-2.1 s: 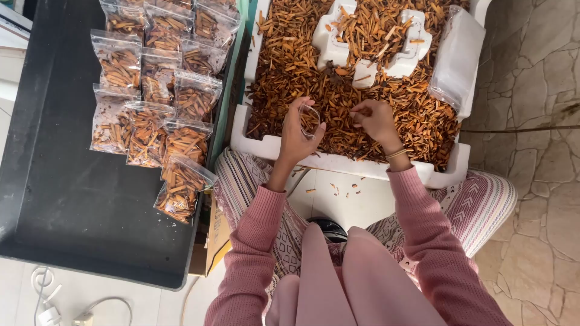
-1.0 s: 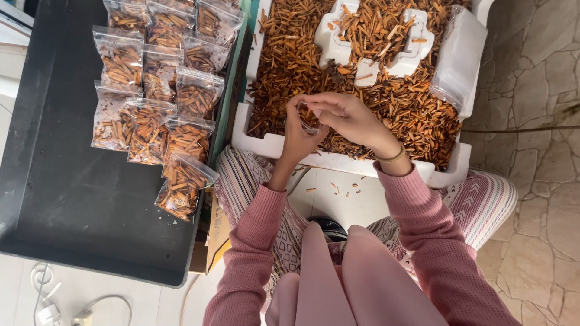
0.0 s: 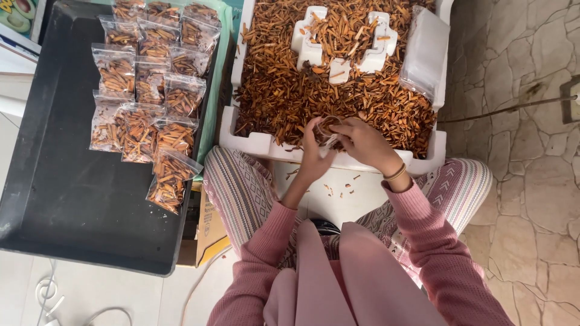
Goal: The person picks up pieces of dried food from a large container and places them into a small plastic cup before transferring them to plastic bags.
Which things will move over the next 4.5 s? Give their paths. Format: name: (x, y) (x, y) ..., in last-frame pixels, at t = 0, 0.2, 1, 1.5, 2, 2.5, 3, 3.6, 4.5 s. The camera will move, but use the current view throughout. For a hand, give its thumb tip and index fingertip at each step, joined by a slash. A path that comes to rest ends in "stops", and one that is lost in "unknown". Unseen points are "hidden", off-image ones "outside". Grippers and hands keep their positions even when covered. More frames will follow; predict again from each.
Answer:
small clear zip bag: (328, 135) (326, 138) (325, 149) (331, 154) stops
left hand: (334, 146)/(319, 119) (327, 140)/(325, 120) (320, 130)/(324, 140) (330, 144)/(328, 147) (332, 147)/(327, 149) (324, 149)/(323, 152) (325, 146)/(324, 150) (329, 148)/(328, 152) (320, 140)/(320, 147)
right hand: (341, 138)/(333, 131) (338, 144)/(332, 135) (335, 140)/(335, 141) (342, 141)/(342, 142) (338, 145)/(334, 148) (329, 147)/(329, 149) (331, 144)/(330, 147) (335, 146)/(336, 149) (350, 143)/(352, 146)

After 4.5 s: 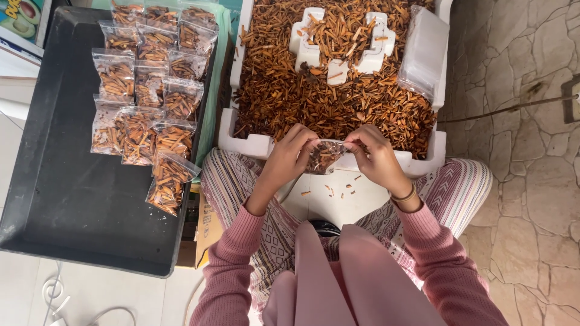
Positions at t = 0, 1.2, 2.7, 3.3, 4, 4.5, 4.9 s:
small clear zip bag: (325, 156) (329, 162) (280, 167) (121, 162) (128, 158) (134, 160) (134, 164)
left hand: (315, 141)/(316, 147) (327, 156)/(321, 157) (268, 164)/(263, 168) (155, 180)/(93, 174) (159, 174)/(121, 162) (180, 166)/(128, 166) (179, 167)/(121, 171)
right hand: (347, 142)/(348, 145) (338, 152)/(336, 154) (298, 151)/(296, 153) (144, 144)/(150, 144) (198, 119)/(194, 115) (341, 95)/(339, 97) (417, 98)/(420, 99)

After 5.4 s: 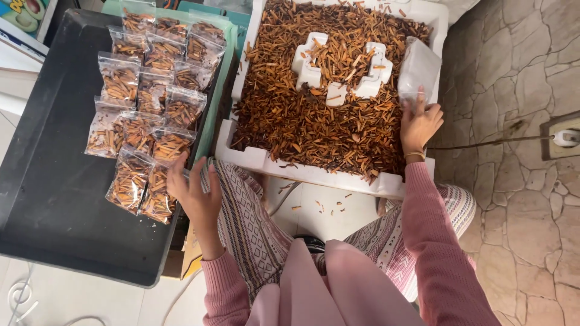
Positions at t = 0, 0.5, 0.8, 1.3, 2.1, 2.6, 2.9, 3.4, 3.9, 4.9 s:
small clear zip bag: hidden hidden (411, 87) (330, 141) (337, 154) (333, 168) (334, 156) (317, 145) stops
left hand: (211, 166)/(207, 159) (240, 163)/(242, 161) (261, 163)/(261, 161) (341, 156)/(333, 152) (337, 176)/(331, 183) (345, 181)/(336, 141) (347, 170)/(337, 131) (329, 155)/(321, 125) (332, 167)/(315, 129) (333, 166)/(316, 129)
right hand: (404, 100)/(418, 93) (404, 94)/(409, 102) (402, 106)/(404, 111) (336, 157)/(343, 156) (346, 151)/(341, 144) (336, 165)/(337, 164) (336, 154)/(346, 141) (330, 157)/(324, 143) (342, 126)/(351, 117) (352, 110)/(349, 107)

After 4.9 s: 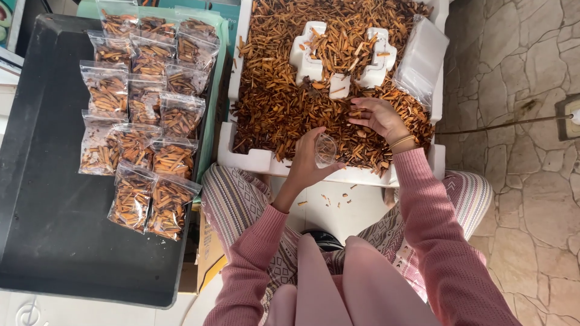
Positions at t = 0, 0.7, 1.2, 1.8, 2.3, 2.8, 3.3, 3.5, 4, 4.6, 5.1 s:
pinch of dried brown sticks: (359, 111) (356, 115) (328, 143) hidden hidden hidden hidden hidden hidden hidden hidden
pinch of dried brown sticks: hidden hidden hidden hidden (355, 122) (353, 125) (325, 139) hidden hidden hidden hidden
left hand: (343, 167)/(322, 129) (342, 165)/(322, 127) (342, 164)/(320, 127) (339, 158)/(317, 126) (338, 161)/(317, 130) (337, 160)/(316, 129) (338, 161)/(318, 129) (337, 159)/(317, 128) stops
right hand: (357, 104)/(352, 100) (359, 112)/(357, 104) (331, 138)/(328, 136) (349, 127)/(358, 116) (356, 122)/(356, 118) (358, 121)/(358, 116) (328, 143)/(325, 134) (333, 131)/(326, 125) (346, 123)/(348, 115) (355, 116)/(354, 110) (356, 119)/(350, 111)

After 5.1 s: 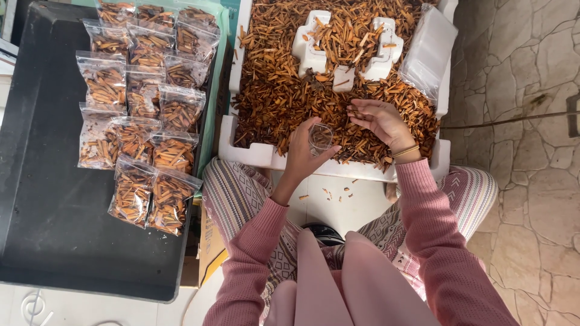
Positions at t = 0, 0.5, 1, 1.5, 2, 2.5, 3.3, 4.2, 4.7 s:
right hand: (359, 109)/(353, 101) (358, 110)/(353, 104) (358, 107)/(345, 107) (352, 108)/(345, 100) (359, 124)/(360, 117) (359, 114)/(362, 110) (353, 118)/(351, 112) (341, 110)/(330, 103) (351, 117)/(350, 113)

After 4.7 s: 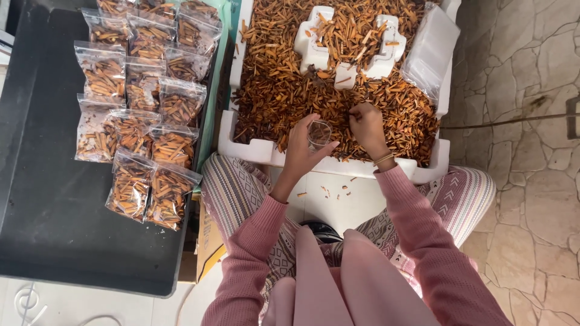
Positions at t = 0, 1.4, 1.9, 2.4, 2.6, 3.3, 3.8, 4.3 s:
pinch of dried brown sticks: (352, 114) (338, 119) (316, 123) hidden hidden hidden hidden hidden
pinch of dried brown sticks: hidden hidden hidden hidden (349, 114) (327, 126) hidden hidden
right hand: (352, 115)/(351, 111) (340, 118)/(339, 110) (321, 123)/(311, 119) (340, 121)/(347, 107) (352, 115)/(350, 110) (333, 120)/(332, 115) (349, 85)/(345, 83) (334, 60)/(338, 41)

